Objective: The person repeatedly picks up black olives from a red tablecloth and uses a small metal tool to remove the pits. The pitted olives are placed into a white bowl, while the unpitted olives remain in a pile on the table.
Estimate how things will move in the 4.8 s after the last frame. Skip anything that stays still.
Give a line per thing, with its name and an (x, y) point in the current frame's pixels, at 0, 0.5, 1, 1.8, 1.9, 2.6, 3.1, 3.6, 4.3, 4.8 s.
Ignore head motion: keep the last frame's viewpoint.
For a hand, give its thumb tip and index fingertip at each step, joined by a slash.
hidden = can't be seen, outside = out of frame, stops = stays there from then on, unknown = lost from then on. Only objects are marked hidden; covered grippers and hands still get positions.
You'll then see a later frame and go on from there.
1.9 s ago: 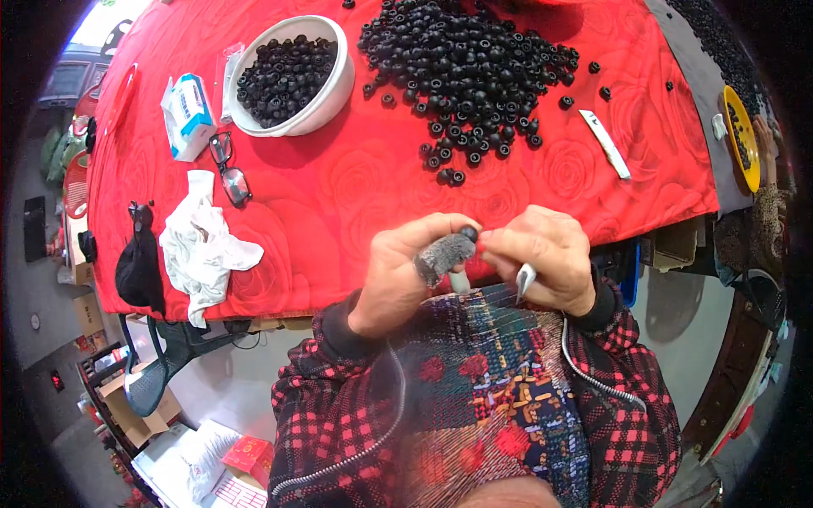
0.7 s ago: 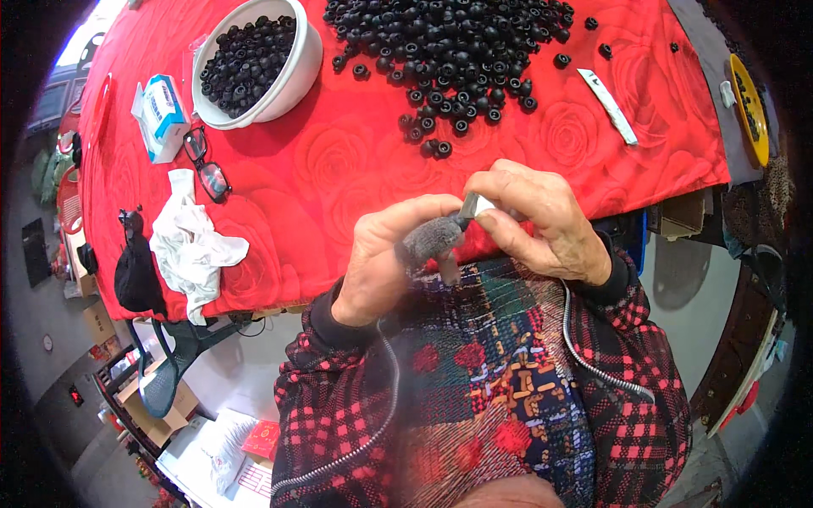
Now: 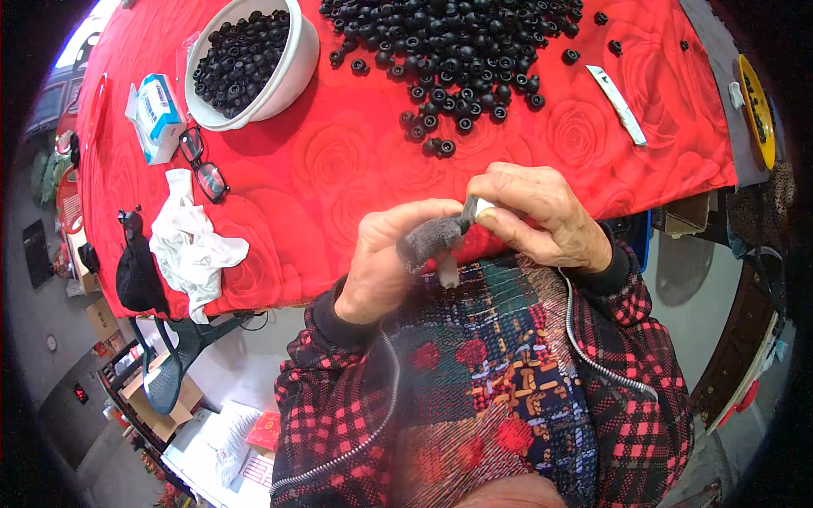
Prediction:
small blade with white handle: (478, 208) (501, 200) (472, 232) (471, 199) (472, 199) (476, 199) (474, 200) (496, 227) (488, 188) (489, 192)
black olive-like bead: (460, 225) (437, 190) (449, 207) (452, 216) (453, 216) (457, 215) (456, 218) (462, 213) hidden hidden
left hand: (438, 229)/(460, 208) (418, 194)/(447, 182) (432, 202)/(451, 198) (437, 229)/(455, 204) (437, 229)/(455, 203) (440, 223)/(458, 202) (437, 224)/(461, 207) (450, 224)/(463, 207) (186, 101)/(180, 69) (435, 155)/(433, 139)
right hand: (482, 219)/(475, 200) (488, 220)/(476, 191) (465, 230)/(451, 197) (478, 213)/(468, 187) (479, 213)/(469, 188) (482, 213)/(471, 190) (482, 216)/(471, 190) (482, 250)/(469, 220) (481, 186)/(477, 172) (482, 195)/(478, 175)

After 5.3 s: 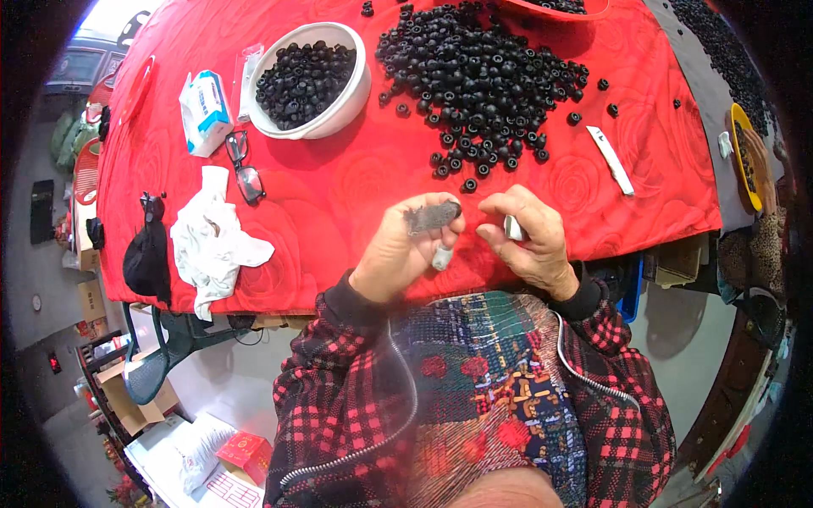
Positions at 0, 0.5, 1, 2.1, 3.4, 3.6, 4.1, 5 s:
small blade with white handle: (513, 227) (513, 249) (523, 259) (515, 231) (494, 231) (493, 227) (491, 224) (481, 248)
black olive-like bead: (453, 210) (478, 258) (481, 260) (476, 242) (481, 243) (479, 239) (477, 236) (465, 234)
left hand: (428, 201)/(455, 198) (471, 279)/(477, 272) (466, 288)/(481, 270) (460, 246)/(479, 238) (462, 241)/(484, 234) (461, 239)/(481, 230) (460, 238)/(479, 228) (442, 228)/(471, 235)
right hand: (484, 232)/(488, 207) (476, 272)/(471, 247) (478, 272)/(477, 243) (505, 246)/(499, 224) (499, 237)/(490, 230) (498, 233)/(489, 228) (497, 231)/(489, 225) (474, 254)/(470, 222)

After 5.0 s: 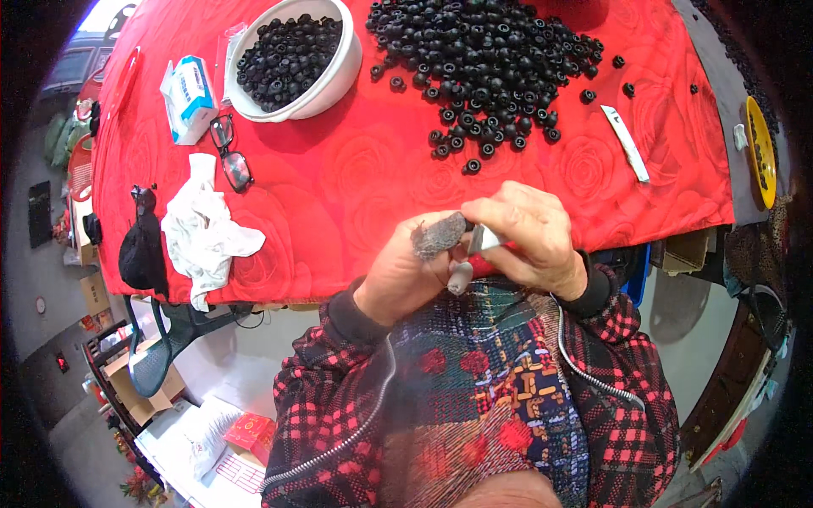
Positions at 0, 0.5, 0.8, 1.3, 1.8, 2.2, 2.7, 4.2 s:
small blade with white handle: (484, 239) (491, 221) (484, 220) (486, 216) (486, 216) (512, 227) (507, 233) (487, 215)
black olive-like bead: (466, 224) (469, 233) (471, 235) (472, 230) (473, 231) (453, 203) (467, 229) (475, 233)
left hand: (440, 216)/(473, 223) (452, 264)/(473, 226) (452, 244)/(472, 223) (450, 228)/(473, 221) (451, 222)/(477, 223) (432, 210)/(451, 198) (453, 248)/(459, 219) (464, 240)/(477, 219)
right hand: (476, 243)/(472, 210) (496, 236)/(486, 209) (492, 229)/(484, 212) (492, 223)/(485, 209) (494, 223)/(486, 212) (502, 248)/(498, 229) (470, 249)/(461, 219) (497, 222)/(488, 211)

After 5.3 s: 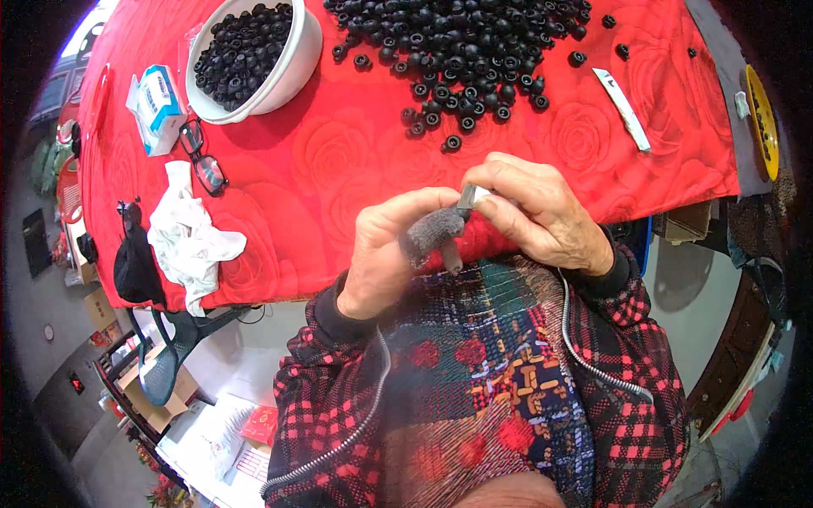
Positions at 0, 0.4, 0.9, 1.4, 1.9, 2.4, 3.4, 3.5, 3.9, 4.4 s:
small blade with white handle: (473, 196) (474, 203) (474, 214) (486, 226) (469, 207) (497, 220) (498, 191) (494, 188) (488, 193) (522, 184)
black olive-like bead: (417, 128) (417, 128) (417, 128) (417, 128) (417, 128) (417, 128) (417, 128) (417, 128) (417, 128) (440, 165)
left hand: (444, 222)/(460, 200) (441, 220)/(459, 203) (433, 206)/(454, 195) (433, 229)/(455, 211) (435, 229)/(455, 209) (429, 209)/(453, 199) (201, 119)/(201, 81) (188, 103)/(180, 68) (410, 137)/(404, 121) (429, 173)/(442, 164)
right hand: (483, 204)/(472, 190) (482, 211)/(472, 198) (468, 230)/(456, 182) (485, 234)/(471, 200) (481, 216)/(467, 194) (488, 235)/(474, 204) (481, 181)/(484, 174) (479, 183)/(479, 172) (478, 183)/(480, 173) (479, 188)/(479, 165)

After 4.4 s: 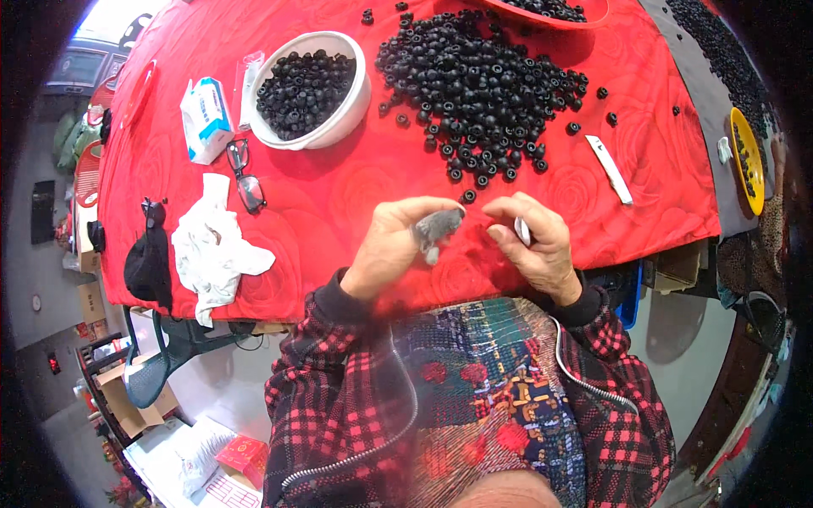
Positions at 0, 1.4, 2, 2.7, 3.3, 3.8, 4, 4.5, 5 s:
small blade with white handle: (522, 231) (518, 249) (484, 242) (485, 247) (509, 239) (483, 271) (483, 287) (492, 227) (509, 230)
black olive-like bead: (457, 213) (464, 254) (467, 253) (470, 259) (455, 222) (466, 247) (456, 239) hidden hidden
left hand: (448, 219)/(458, 213) (455, 264)/(470, 246) (460, 265)/(474, 243) (458, 265)/(473, 248) (445, 226)/(457, 219) (451, 247)/(472, 243) (443, 246)/(464, 234) (271, 120)/(273, 86) (454, 197)/(456, 183)
right hand: (488, 234)/(489, 214) (504, 273)/(499, 239) (486, 258)/(481, 230) (488, 258)/(482, 237) (499, 260)/(491, 235) (480, 282)/(472, 233) (483, 291)/(475, 252) (484, 239)/(485, 217) (495, 242)/(491, 218)

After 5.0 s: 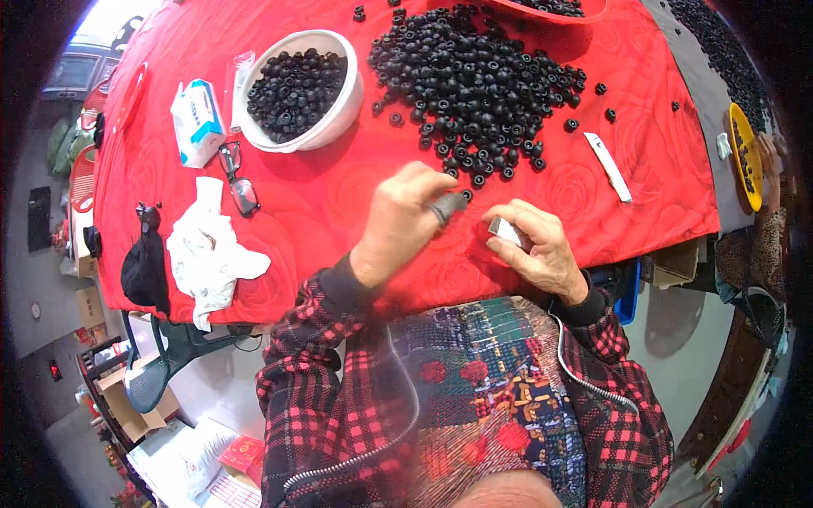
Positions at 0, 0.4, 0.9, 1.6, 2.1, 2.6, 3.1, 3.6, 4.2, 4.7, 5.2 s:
small blade with white handle: (506, 230) (519, 225) (502, 257) (512, 289) (493, 240) (482, 237) (483, 241) (488, 220) (476, 232) (494, 219) (472, 236)
black olive-like bead: (465, 197) (468, 205) (474, 258) (478, 262) (471, 250) (468, 249) (470, 253) (458, 232) (462, 244) (453, 231) (457, 248)
left hand: (448, 197)/(451, 183) (464, 214)/(467, 202) (463, 260)/(474, 258) (464, 261)/(483, 254) (454, 257)/(472, 240) (450, 255)/(469, 236) (451, 255)/(467, 243) (443, 239)/(457, 225) (446, 248)/(464, 237) (439, 242)/(451, 227) (440, 255)/(453, 239)
right hand: (491, 243)/(487, 218) (495, 238)/(493, 212) (479, 267)/(474, 243) (478, 275)/(481, 250) (499, 249)/(488, 228) (489, 248)/(482, 230) (488, 250)/(481, 235) (494, 230)/(486, 216) (485, 242)/(477, 227) (497, 233)/(487, 220) (481, 246)/(472, 231)

